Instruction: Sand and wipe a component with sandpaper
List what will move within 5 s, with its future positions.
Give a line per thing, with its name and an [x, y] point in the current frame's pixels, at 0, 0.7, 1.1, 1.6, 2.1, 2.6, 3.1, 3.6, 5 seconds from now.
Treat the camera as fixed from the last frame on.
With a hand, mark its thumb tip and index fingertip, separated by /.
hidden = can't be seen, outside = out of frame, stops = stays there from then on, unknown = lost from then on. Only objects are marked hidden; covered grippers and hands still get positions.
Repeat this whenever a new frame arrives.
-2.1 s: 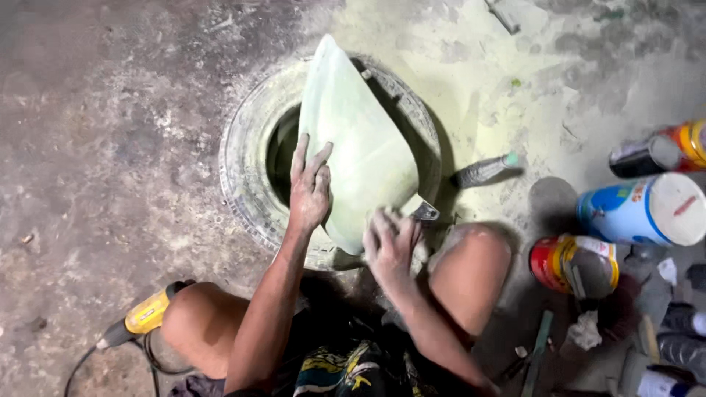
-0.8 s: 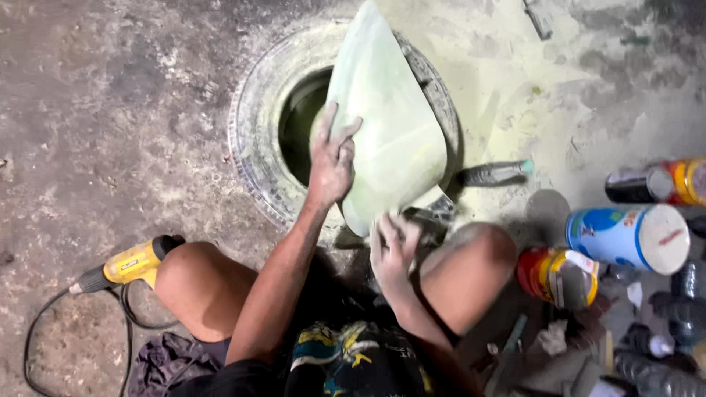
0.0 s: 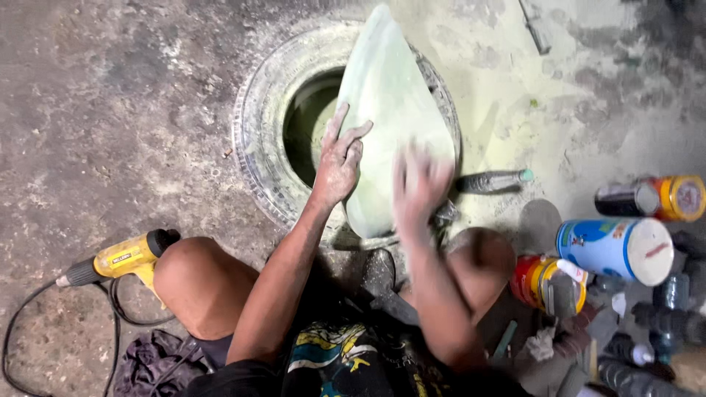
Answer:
pale green motorcycle fuel tank: [395, 128] [398, 130] [391, 127] [392, 128] [389, 126] [387, 127] [387, 128] [387, 129] [379, 129]
sandpaper-wrapped sanding block: [419, 163] [405, 214] [400, 215] [423, 191] [437, 161] [393, 214] [386, 215] [381, 198] [373, 189]
left hand: [356, 143]/[373, 122] [358, 140]/[372, 119] [354, 136]/[366, 115] [352, 137]/[366, 118] [351, 133]/[365, 117] [349, 134]/[364, 119] [347, 134]/[361, 118] [344, 135]/[357, 128] [343, 133]/[351, 115]
right hand: [397, 161]/[408, 145] [390, 209]/[399, 201] [386, 215]/[392, 202] [408, 182]/[415, 165] [420, 168]/[432, 151] [383, 215]/[377, 202] [377, 223]/[367, 215] [367, 215]/[364, 205] [360, 196]/[350, 180]

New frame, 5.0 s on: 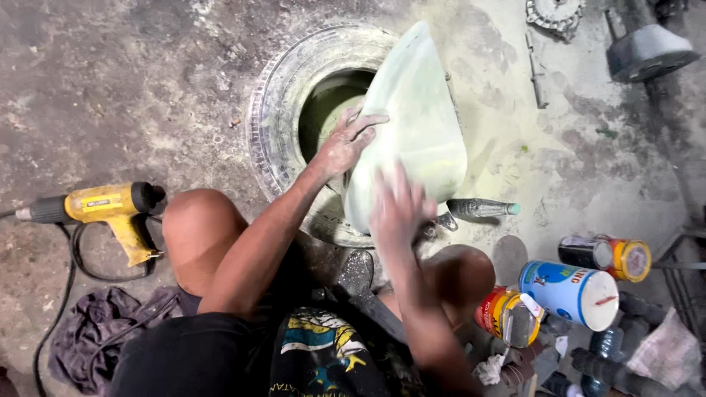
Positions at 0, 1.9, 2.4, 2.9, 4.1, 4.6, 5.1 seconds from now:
pale green motorcycle fuel tank: [408, 135] [452, 148] [473, 163] [457, 170] [475, 203] [454, 179] [453, 172]
sandpaper-wrapped sanding block: [395, 187] [437, 281] [447, 291] [451, 290] [422, 297] [438, 214] [467, 205]
left hand: [374, 130]/[385, 115] [409, 236]/[440, 208] [435, 196]/[463, 192] [443, 130]/[449, 124] [428, 304]/[433, 275] [438, 241]/[448, 236] [458, 232]/[471, 236]
right hand: [380, 192]/[375, 174] [426, 286]/[429, 281] [436, 290]/[441, 287] [443, 302]/[450, 291] [436, 273]/[430, 269] [453, 223]/[445, 220] [451, 221]/[446, 215]

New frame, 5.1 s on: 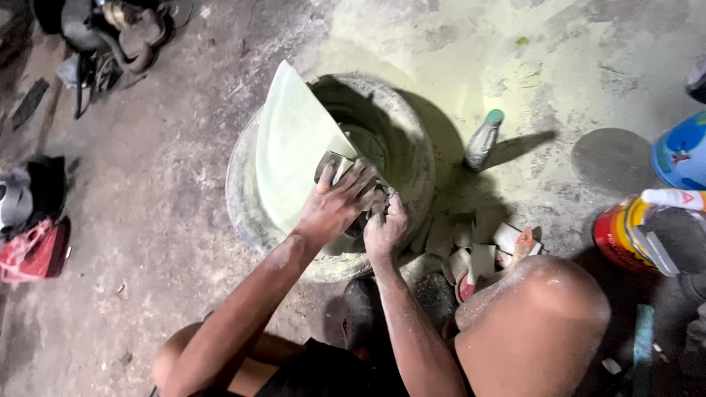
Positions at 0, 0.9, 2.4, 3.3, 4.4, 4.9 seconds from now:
sandpaper-wrapped sanding block: [338, 171] [339, 164] [331, 195] [331, 196] [314, 162] [325, 193]
left hand: [359, 199]/[372, 194] [353, 205]/[372, 196] [357, 189]/[366, 180] [349, 198]/[360, 189] [343, 178]/[346, 152] [339, 201]/[347, 168]

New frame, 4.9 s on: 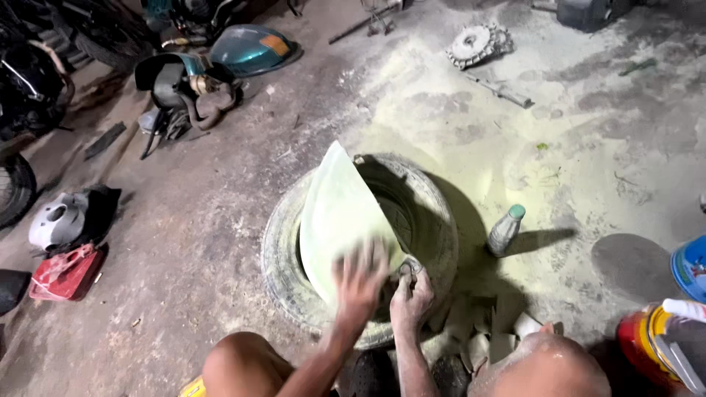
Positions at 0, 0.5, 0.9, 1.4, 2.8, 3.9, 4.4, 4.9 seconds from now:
sandpaper-wrapped sanding block: [360, 258] [352, 274] [352, 272] [351, 269] [368, 247] [336, 296] [336, 289] [352, 272]
left hand: [370, 268]/[383, 239] [370, 277]/[383, 260] [374, 276]/[382, 261] [368, 289]/[382, 266] [385, 267]/[397, 257] [352, 302]/[364, 290] [363, 305]/[369, 296] [376, 286]/[383, 279]

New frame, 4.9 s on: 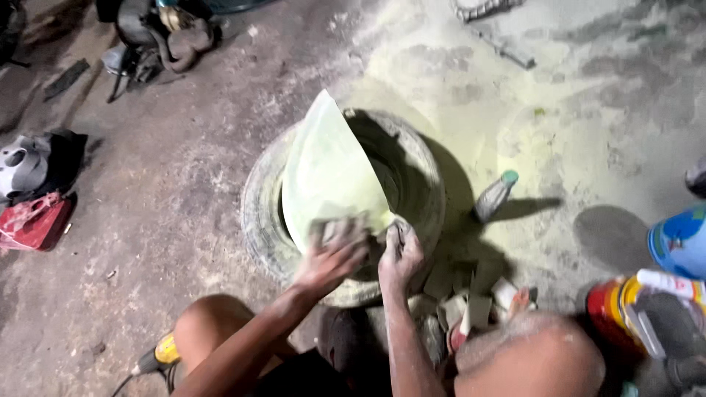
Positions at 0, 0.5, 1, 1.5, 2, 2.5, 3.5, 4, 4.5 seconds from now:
sandpaper-wrapped sanding block: [338, 233] [355, 218] [328, 235] [332, 215] [335, 206] [329, 232] [343, 230] [350, 194] [354, 209]
left hand: [362, 249]/[370, 242] [378, 235]/[391, 223] [342, 242]/[357, 231] [357, 230]/[369, 215] [353, 220]/[361, 206] [356, 242]/[358, 227] [366, 243]/[372, 231] [372, 217]/[387, 205] [372, 221]/[388, 211]

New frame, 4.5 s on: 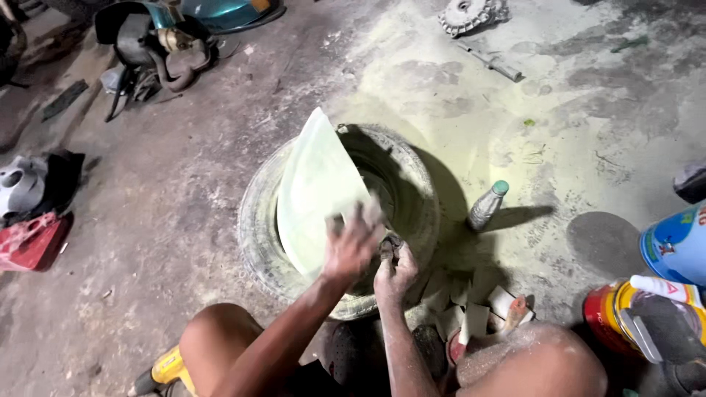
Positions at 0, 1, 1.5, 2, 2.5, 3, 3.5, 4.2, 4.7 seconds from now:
sandpaper-wrapped sanding block: [352, 219] [358, 215] [346, 193] [347, 226] [319, 231] [363, 346] [370, 271] [350, 239] [360, 200]
left hand: [370, 232]/[386, 221] [369, 225]/[388, 214] [363, 217]/[376, 206] [360, 241]/[376, 231] [329, 239]/[322, 204] [332, 350]/[351, 307] [335, 168]/[339, 144] [337, 179]/[350, 161] [334, 186]/[347, 166]
right hand: [388, 242]/[387, 237] [389, 240]/[388, 239] [391, 243]/[384, 240] [391, 243]/[385, 243] [416, 273]/[413, 257] [386, 331]/[342, 347] [365, 285]/[376, 266] [333, 239]/[342, 226] [343, 216]/[353, 199]

